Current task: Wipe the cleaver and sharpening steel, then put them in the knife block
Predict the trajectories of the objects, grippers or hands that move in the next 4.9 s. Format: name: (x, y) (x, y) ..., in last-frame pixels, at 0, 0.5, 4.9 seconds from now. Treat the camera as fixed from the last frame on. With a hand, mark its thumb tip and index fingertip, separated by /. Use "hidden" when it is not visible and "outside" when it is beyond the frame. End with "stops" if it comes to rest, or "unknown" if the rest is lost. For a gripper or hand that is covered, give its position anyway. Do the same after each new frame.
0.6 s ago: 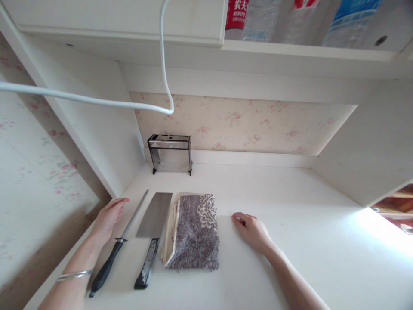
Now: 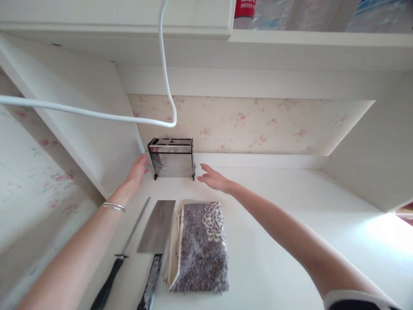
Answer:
gray patterned cloth: (199, 245) (199, 245) (223, 218)
black and metal knife block: (172, 158) (174, 159) (235, 160)
left hand: (147, 156)/(147, 155) (153, 150)/(157, 148) unknown
right hand: (199, 178)/(201, 164) (186, 155)/(189, 147) (240, 233)/(232, 218)

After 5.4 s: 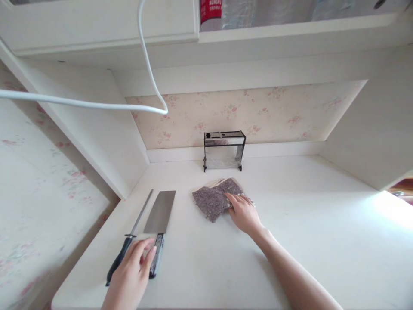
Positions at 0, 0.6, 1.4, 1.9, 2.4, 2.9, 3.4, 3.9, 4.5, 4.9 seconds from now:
gray patterned cloth: (218, 198) (232, 195) (241, 190) (241, 190) (235, 199) (224, 204) (257, 187) (261, 184) (223, 204) (226, 203)
steel cleaver with dark handle: (159, 223) (162, 219) (219, 188) (213, 190) (222, 194) (227, 185) (234, 207) (216, 188) (221, 184) (222, 185)
left hand: (155, 250)/(153, 244) (162, 244)/(157, 248) (223, 218)/(219, 214) (220, 220)/(217, 216) (224, 229)/(223, 222) (218, 234)/(223, 227) (219, 236)/(224, 226) (206, 218)/(213, 214) (211, 214)/(215, 234) (211, 210)/(211, 221)
right hand: (233, 207)/(225, 193) (241, 190)/(238, 187) (258, 188)/(233, 183) (251, 190)/(232, 186) (232, 205)/(229, 206) (224, 202)/(226, 196) (258, 185)/(256, 184) (273, 183)/(266, 176) (222, 203)/(221, 198) (226, 200)/(228, 192)

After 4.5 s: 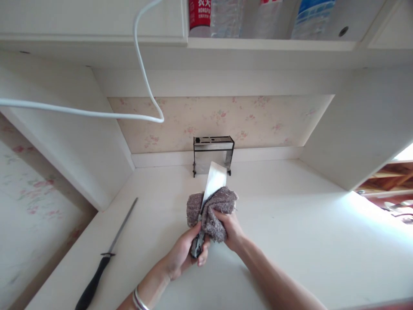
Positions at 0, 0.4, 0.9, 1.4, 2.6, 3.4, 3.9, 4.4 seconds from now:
gray patterned cloth: (213, 212) (216, 211) (233, 200) (256, 190) (222, 208) (235, 194) (218, 213) (243, 196)
steel cleaver with dark handle: (211, 191) (211, 192) (215, 214) (221, 218) (224, 192) (199, 188) (216, 191) (218, 220)
left hand: (201, 224)/(205, 246) (200, 219)/(201, 232) (201, 226)/(205, 237) (202, 231)/(201, 240) (198, 240)/(209, 229) (184, 216)/(193, 221) (202, 227)/(200, 240) (204, 236)/(201, 245)
right hand: (212, 212)/(211, 205) (216, 208)/(217, 199) (231, 197)/(231, 192) (258, 188)/(256, 185) (220, 200)/(220, 200) (239, 195)/(234, 193) (216, 213)/(218, 204) (242, 194)/(242, 191)

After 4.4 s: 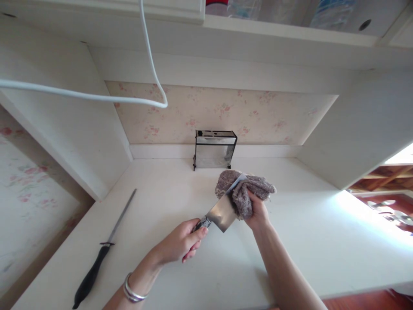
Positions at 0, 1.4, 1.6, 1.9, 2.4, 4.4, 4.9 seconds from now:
gray patterned cloth: (245, 190) (218, 203) (243, 191) (271, 186) (280, 190) (202, 204) (202, 206)
steel cleaver with dark handle: (221, 214) (227, 185) (224, 205) (230, 206) (225, 201) (238, 221) (238, 221)
left hand: (207, 228)/(203, 236) (205, 229)/(211, 225) (208, 234)/(215, 226) (211, 236)/(213, 229) (220, 224)/(217, 224) (196, 201)/(195, 189) (197, 202)/(195, 189)
right hand: (243, 189)/(243, 186) (222, 198)/(219, 196) (244, 188)/(243, 187) (274, 185)/(270, 180) (293, 190)/(286, 182) unknown

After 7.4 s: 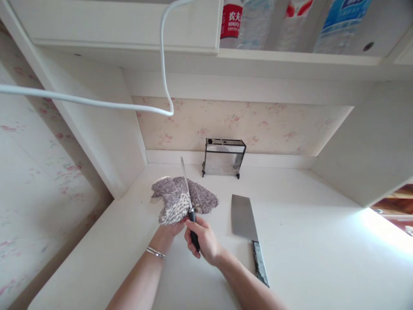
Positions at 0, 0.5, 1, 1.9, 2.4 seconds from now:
gray patterned cloth: hidden (186, 197) (172, 193) (158, 190) (190, 198)
sharpening steel with black handle: (192, 210) (191, 214) (183, 218) (185, 236) (196, 212)
right hand: (188, 221)/(189, 226) (187, 218)/(187, 225) (185, 237)/(186, 244) (185, 268)/(181, 271) (197, 215)/(195, 227)

